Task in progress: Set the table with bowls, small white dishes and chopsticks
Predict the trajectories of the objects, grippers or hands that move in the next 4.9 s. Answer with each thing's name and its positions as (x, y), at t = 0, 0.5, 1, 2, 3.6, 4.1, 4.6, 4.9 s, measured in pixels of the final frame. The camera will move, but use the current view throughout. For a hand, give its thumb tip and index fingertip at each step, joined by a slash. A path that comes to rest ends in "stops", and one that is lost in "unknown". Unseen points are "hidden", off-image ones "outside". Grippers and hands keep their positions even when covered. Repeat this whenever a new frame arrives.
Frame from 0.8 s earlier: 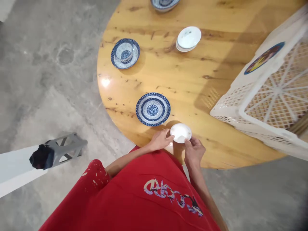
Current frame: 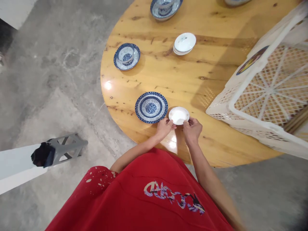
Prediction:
small white dish: (185, 42) (185, 42) (185, 42) (185, 42) (184, 41) (186, 37) (142, 69) (135, 77)
left hand: (173, 121)/(173, 122) (164, 129)/(164, 131) (140, 142)/(140, 144) (86, 123)/(91, 123) (164, 37)/(166, 38) unknown
right hand: (185, 122)/(185, 118) (195, 132)/(194, 129) (184, 145)/(182, 141) (111, 130)/(115, 130) (186, 50)/(188, 52) (185, 49)/(186, 49) (144, 75)/(146, 78) (137, 83)/(139, 86)

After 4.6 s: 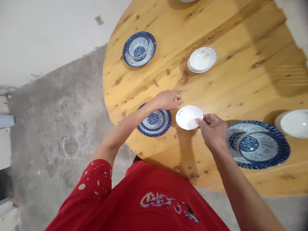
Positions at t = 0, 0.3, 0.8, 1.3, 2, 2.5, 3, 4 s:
small white dish: (189, 117) (184, 129) stops
left hand: (180, 102)/(178, 106) (175, 94)/(176, 96) (172, 104)/(175, 105) (173, 103)/(175, 103) (175, 91)/(176, 91) (182, 66)/(183, 67) (191, 66)/(192, 63) (190, 66)/(192, 65)
right hand: (196, 119)/(199, 119) (191, 132)/(193, 131) (190, 132)/(191, 131) (190, 134)/(190, 132) (205, 125)/(205, 123) unknown

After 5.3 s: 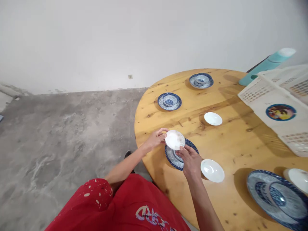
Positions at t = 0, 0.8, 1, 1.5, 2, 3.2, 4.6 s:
small white dish: (175, 140) (157, 127) (164, 121) (173, 117) stops
left hand: (170, 135)/(170, 133) (152, 123)/(156, 123) (158, 118)/(162, 117) (167, 114)/(170, 115) (166, 115)/(167, 117) (166, 114)/(166, 115) (206, 114)/(208, 114)
right hand: (180, 146)/(183, 146) (156, 132)/(159, 135) (164, 124)/(166, 127) (172, 120)/(173, 123) (170, 119)/(170, 122) (170, 119)/(170, 121) (211, 121)/(212, 122)

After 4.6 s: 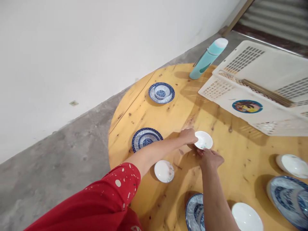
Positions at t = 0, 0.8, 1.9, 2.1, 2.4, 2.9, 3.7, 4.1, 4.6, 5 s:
small white dish: (203, 140) (158, 177) (102, 167) (83, 143) (80, 131) (105, 119) (143, 108) (151, 107) (153, 108) (154, 108)
left hand: (194, 141)/(194, 139) (148, 169)/(145, 172) (95, 161)/(95, 163) (81, 140)/(82, 143) (79, 127)/(81, 131) (102, 118)/(105, 120) (138, 106)/(139, 109) (147, 106)/(147, 110) (149, 107)/(150, 111) (150, 107)/(151, 110)
right hand: (203, 148)/(205, 149) (156, 186)/(159, 187) (101, 173)/(107, 173) (82, 149)/(89, 153) (78, 136)/(84, 141) (102, 124)/(106, 127) (138, 113)/(139, 115) (146, 112)/(147, 114) stops

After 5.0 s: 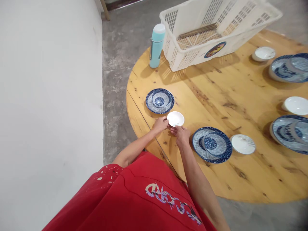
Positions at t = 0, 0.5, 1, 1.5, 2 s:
left hand: (167, 121)/(170, 122) (167, 121)/(171, 122) (167, 121)/(170, 121) (168, 121)/(170, 121) (144, 133)/(147, 133)
right hand: (175, 126)/(176, 126) (175, 126)/(175, 126) (175, 126)/(175, 126) (176, 124)/(175, 127) (174, 151)/(174, 154)

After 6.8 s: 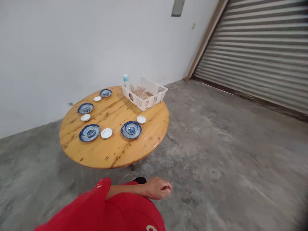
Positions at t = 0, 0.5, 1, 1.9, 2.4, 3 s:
left hand: (167, 193)/(172, 194) (174, 148)/(177, 149) (162, 131)/(164, 132) (154, 123)/(152, 127) (151, 121)/(150, 125) (149, 122)/(148, 125)

